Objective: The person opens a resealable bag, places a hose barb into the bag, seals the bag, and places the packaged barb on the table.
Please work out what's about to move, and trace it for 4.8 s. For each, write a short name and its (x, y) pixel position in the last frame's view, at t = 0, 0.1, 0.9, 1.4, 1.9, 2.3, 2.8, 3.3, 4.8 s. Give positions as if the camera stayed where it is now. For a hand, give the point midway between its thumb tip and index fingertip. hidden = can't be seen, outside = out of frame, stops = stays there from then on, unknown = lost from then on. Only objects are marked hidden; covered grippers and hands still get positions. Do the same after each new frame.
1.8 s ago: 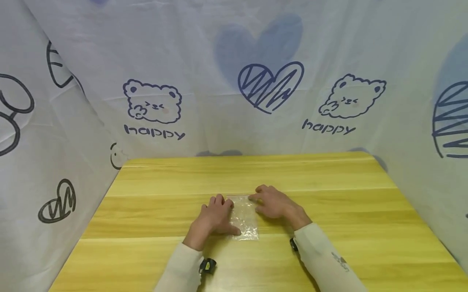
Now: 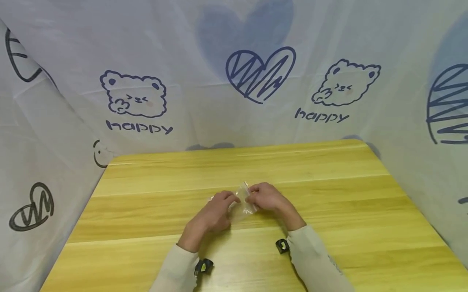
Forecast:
left hand: (230, 207) (230, 206) (241, 195) (244, 199) (242, 202) (242, 202) (239, 200) stops

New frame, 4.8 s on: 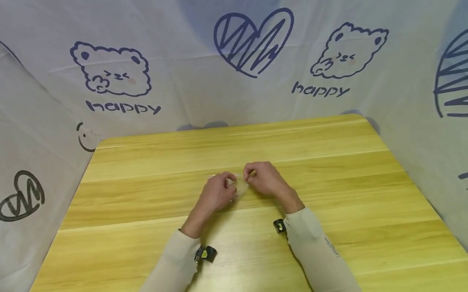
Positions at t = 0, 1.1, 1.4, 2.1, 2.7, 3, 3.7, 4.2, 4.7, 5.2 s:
small metal hose barb: hidden hidden hidden hidden hidden hidden (278, 178) (277, 179) (264, 174) (249, 181)
right hand: (246, 177) (245, 184) (244, 184) (244, 184) (264, 172) (270, 175) (274, 176) (272, 177) (261, 174) (247, 179)

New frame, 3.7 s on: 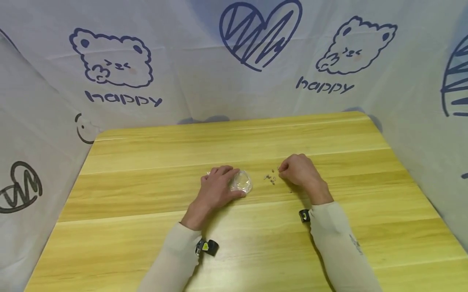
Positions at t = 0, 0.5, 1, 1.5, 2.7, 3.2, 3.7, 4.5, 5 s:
small metal hose barb: (280, 174) (278, 175) (266, 169) (251, 177) hidden hidden hidden hidden hidden
small metal hose barb: hidden hidden hidden hidden hidden (279, 167) (278, 167) (273, 170) (257, 171)
right hand: (276, 172) (274, 173) (263, 169) (248, 175) (267, 167) (276, 166) (275, 167) (272, 169) (255, 170)

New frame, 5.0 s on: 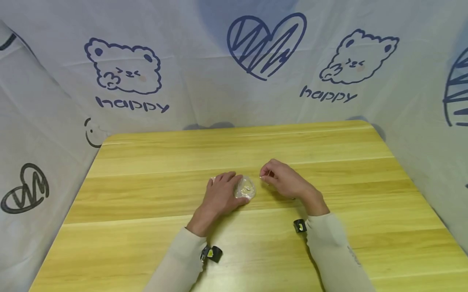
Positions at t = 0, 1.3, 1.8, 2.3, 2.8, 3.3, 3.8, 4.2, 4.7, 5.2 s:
small metal hose barb: (294, 198) (294, 198) (294, 198) (294, 198) (294, 198) (293, 197) (289, 191) (277, 180) (263, 179) (251, 184)
right hand: (259, 176) (261, 176) (279, 173) (283, 183) (289, 196) (289, 195) (286, 190) (275, 179) (261, 179) (249, 182)

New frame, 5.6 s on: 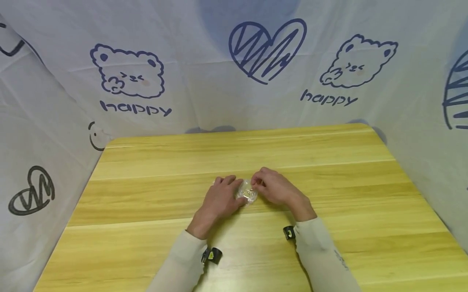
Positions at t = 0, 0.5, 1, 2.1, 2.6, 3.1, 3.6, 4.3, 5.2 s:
small metal hose barb: (278, 180) (278, 180) (278, 180) (276, 181) (262, 179) (253, 189) hidden hidden hidden
right hand: (251, 184) (271, 177) (276, 178) (273, 179) (260, 178) (251, 188) (256, 186) (277, 184) (276, 186)

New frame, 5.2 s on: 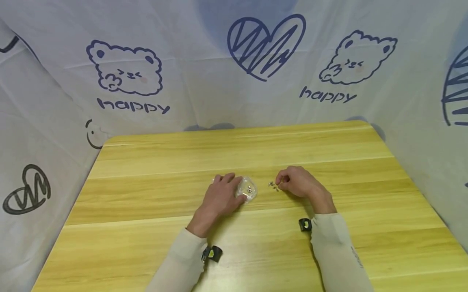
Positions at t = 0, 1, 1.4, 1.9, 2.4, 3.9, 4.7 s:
small metal hose barb: (277, 185) (256, 181) (251, 187) hidden hidden hidden hidden
right hand: (275, 183) (255, 180) (249, 183) (253, 181) (272, 178) (274, 187) (272, 188)

